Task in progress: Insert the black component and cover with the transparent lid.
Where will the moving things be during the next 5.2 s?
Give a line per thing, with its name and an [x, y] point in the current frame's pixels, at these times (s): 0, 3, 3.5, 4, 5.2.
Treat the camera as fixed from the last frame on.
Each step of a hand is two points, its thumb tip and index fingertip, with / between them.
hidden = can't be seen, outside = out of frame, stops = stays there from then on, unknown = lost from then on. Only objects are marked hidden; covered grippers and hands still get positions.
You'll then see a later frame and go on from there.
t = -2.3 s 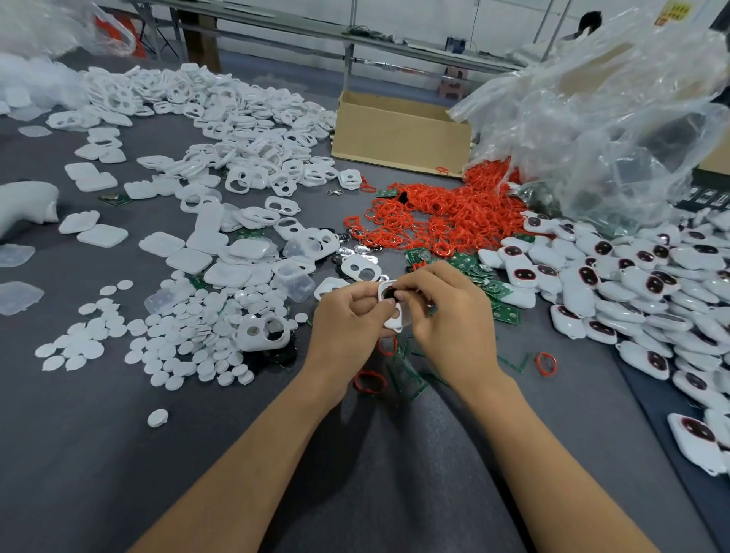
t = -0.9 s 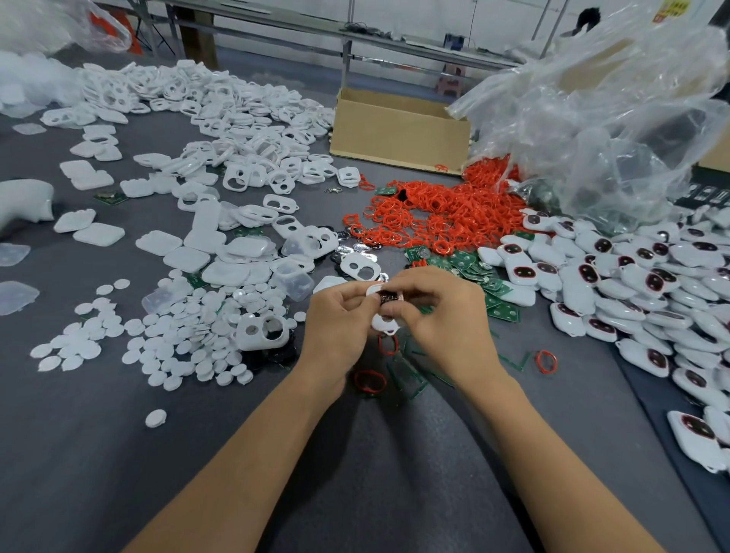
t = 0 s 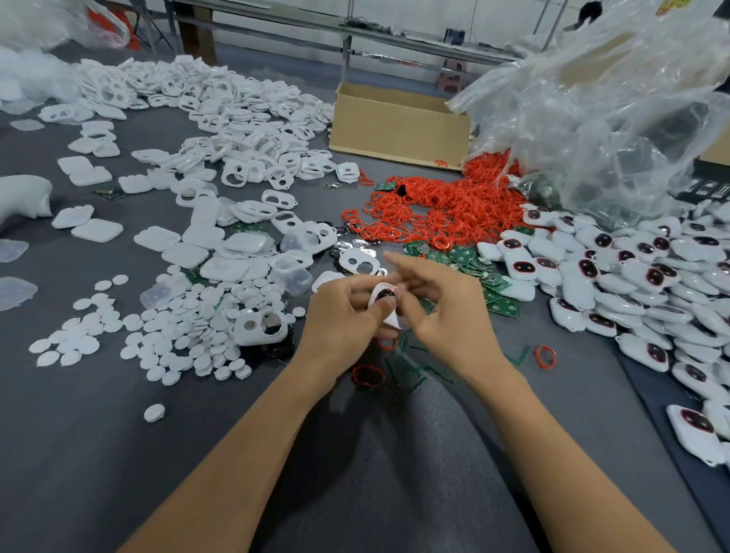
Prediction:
white front shell: [386, 306] [371, 293] [376, 296] [374, 295] hidden
black oval component: [384, 295] hidden [369, 290] [366, 289] hidden
right hand: [402, 293]/[383, 258] [392, 289]/[391, 288] [388, 299]/[386, 292] [386, 296]/[384, 291] [365, 257]/[353, 246]

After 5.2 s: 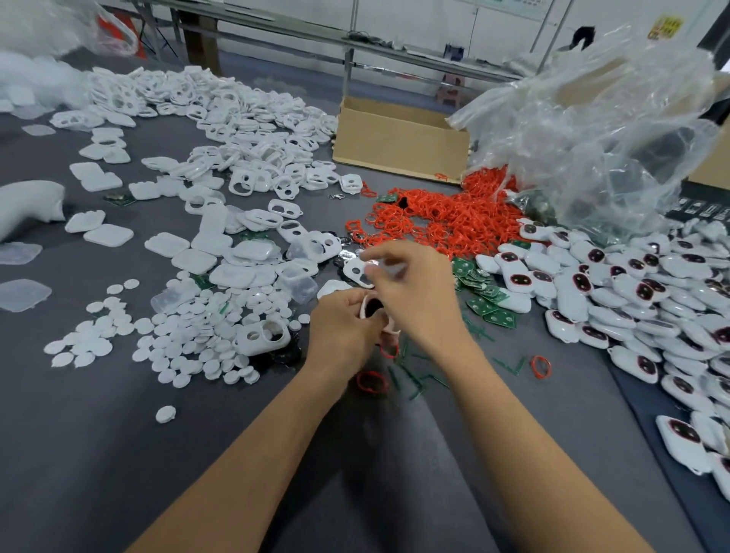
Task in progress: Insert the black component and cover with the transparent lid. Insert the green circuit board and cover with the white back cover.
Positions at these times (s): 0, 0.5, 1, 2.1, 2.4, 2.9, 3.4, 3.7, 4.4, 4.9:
white front shell: hidden hidden [373, 304] [376, 305] [375, 301] [386, 306] [388, 306] [387, 305] [373, 297] [379, 298]
black oval component: hidden hidden [364, 302] [365, 299] [364, 298] [380, 305] [381, 305] [380, 303] [364, 294] [369, 298]
transparent lid: [300, 286] [290, 264] [378, 290] [394, 308] [401, 301] [387, 307] [388, 306] [387, 305] [372, 297] [377, 299]
right hand: [370, 267]/[359, 256] [303, 273]/[301, 257] [396, 291]/[384, 275] [402, 303]/[404, 297] [418, 298]/[411, 290] [405, 303]/[407, 297] [408, 300]/[410, 296] [403, 301]/[404, 296] [477, 302]/[449, 271] [513, 305]/[503, 291]

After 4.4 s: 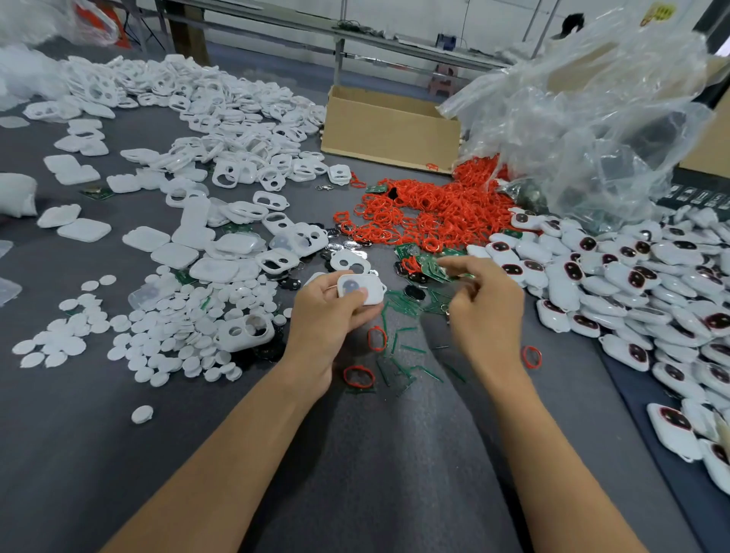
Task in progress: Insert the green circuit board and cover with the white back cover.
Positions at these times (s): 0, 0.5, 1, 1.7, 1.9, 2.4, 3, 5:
white front shell: [360, 288] [367, 290] [367, 292] [366, 291] [366, 291] [368, 291] [372, 298] hidden
green circuit board: hidden hidden hidden hidden [420, 326] [415, 325] [372, 298] hidden
left hand: [361, 294]/[363, 280] [385, 309]/[368, 274] [386, 311]/[371, 276] [385, 313]/[371, 277] [385, 313]/[369, 277] [385, 313]/[371, 276] [393, 322]/[380, 283] unknown
right hand: [466, 292]/[437, 261] [504, 295]/[494, 281] [461, 296]/[485, 284] [443, 322]/[412, 291] [444, 323]/[414, 300] [419, 326]/[423, 322] [387, 300]/[390, 290] [214, 264]/[223, 252]

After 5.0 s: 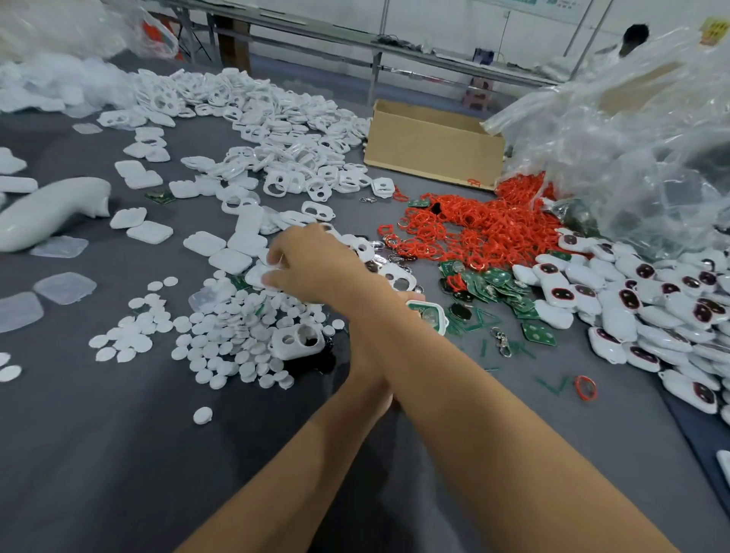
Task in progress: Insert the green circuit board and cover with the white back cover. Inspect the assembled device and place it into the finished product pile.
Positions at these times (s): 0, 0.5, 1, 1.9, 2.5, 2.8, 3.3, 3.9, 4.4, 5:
green circuit board: hidden hidden [426, 317] [408, 307] [418, 316] hidden hidden hidden hidden hidden
white back cover: [262, 276] [281, 247] [447, 291] [427, 307] [439, 303] [428, 316] [432, 321] [428, 318] [436, 319] [432, 314]
right hand: [268, 272]/[276, 261] [295, 256]/[303, 258] [454, 281]/[456, 294] [426, 313]/[414, 293] [438, 318]/[432, 282] [430, 330]/[418, 293] [425, 336]/[414, 302] [424, 324]/[419, 282] [440, 314]/[422, 300] [433, 325]/[419, 304]

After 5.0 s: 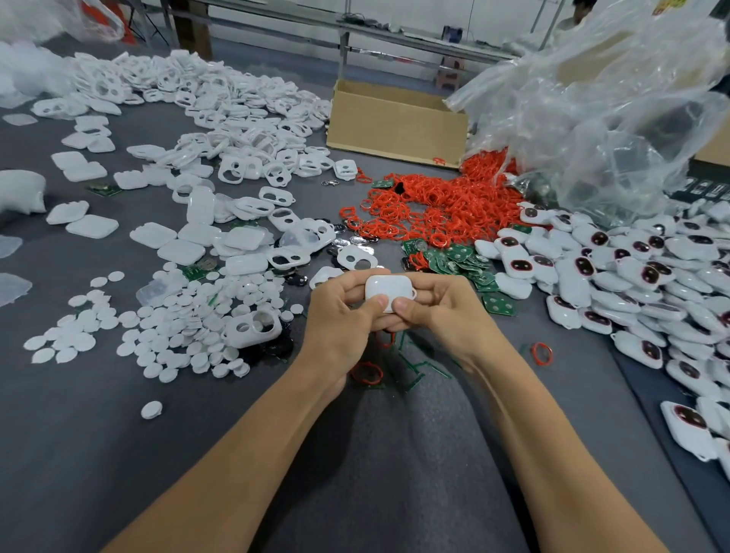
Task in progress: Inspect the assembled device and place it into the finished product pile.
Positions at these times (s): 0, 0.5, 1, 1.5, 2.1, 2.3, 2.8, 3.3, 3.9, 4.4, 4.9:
white front shell: [389, 293] [375, 273] [377, 271] [394, 278] [388, 283] [394, 284] [393, 283] stops
black oval component: hidden hidden [370, 267] [392, 273] [392, 275] [398, 277] [398, 278] [389, 274] stops
white back cover: [389, 292] [375, 274] hidden hidden hidden hidden hidden hidden hidden hidden hidden
left hand: [382, 300]/[391, 274] [379, 280]/[376, 254] [373, 288]/[377, 246] [387, 291]/[403, 258] [392, 279]/[406, 255] [397, 282]/[410, 257] [393, 282]/[408, 259] [379, 268]/[403, 259] [375, 259]/[412, 255] stops
right hand: [393, 303]/[378, 283] [392, 286]/[377, 258] [381, 290]/[385, 275] [388, 289]/[372, 297] [382, 296]/[369, 288] [388, 299]/[378, 295] [387, 296]/[376, 291] [382, 294]/[367, 289] stops

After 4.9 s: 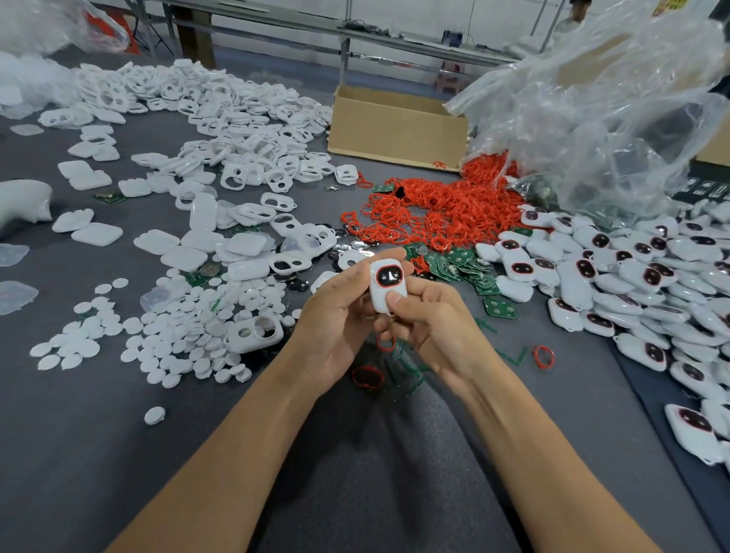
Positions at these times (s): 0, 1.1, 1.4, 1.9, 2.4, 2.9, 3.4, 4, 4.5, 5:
white front shell: [388, 285] [391, 287] [373, 295] [377, 289] [377, 289] [376, 287] [377, 285] [372, 317] [392, 277] [392, 278]
black oval component: [389, 276] hidden hidden [378, 286] [375, 283] [374, 280] [371, 276] [365, 325] [385, 272] [388, 273]
white back cover: hidden [387, 286] [370, 295] hidden hidden hidden hidden hidden hidden hidden
left hand: [375, 265]/[410, 259] [365, 260]/[389, 249] [323, 247]/[354, 236] [333, 253]/[365, 255] [362, 261]/[397, 260] [360, 261]/[397, 257] [360, 261]/[393, 257] [315, 262]/[338, 251] [316, 260]/[347, 253] [320, 258]/[350, 253]
right hand: [381, 296]/[370, 297] [368, 309]/[378, 282] [352, 323]/[364, 283] [344, 304]/[369, 293] [373, 301]/[361, 301] [372, 299]/[357, 296] [374, 291]/[363, 287] [372, 302]/[357, 284] [398, 286]/[401, 265] [395, 288]/[389, 265]

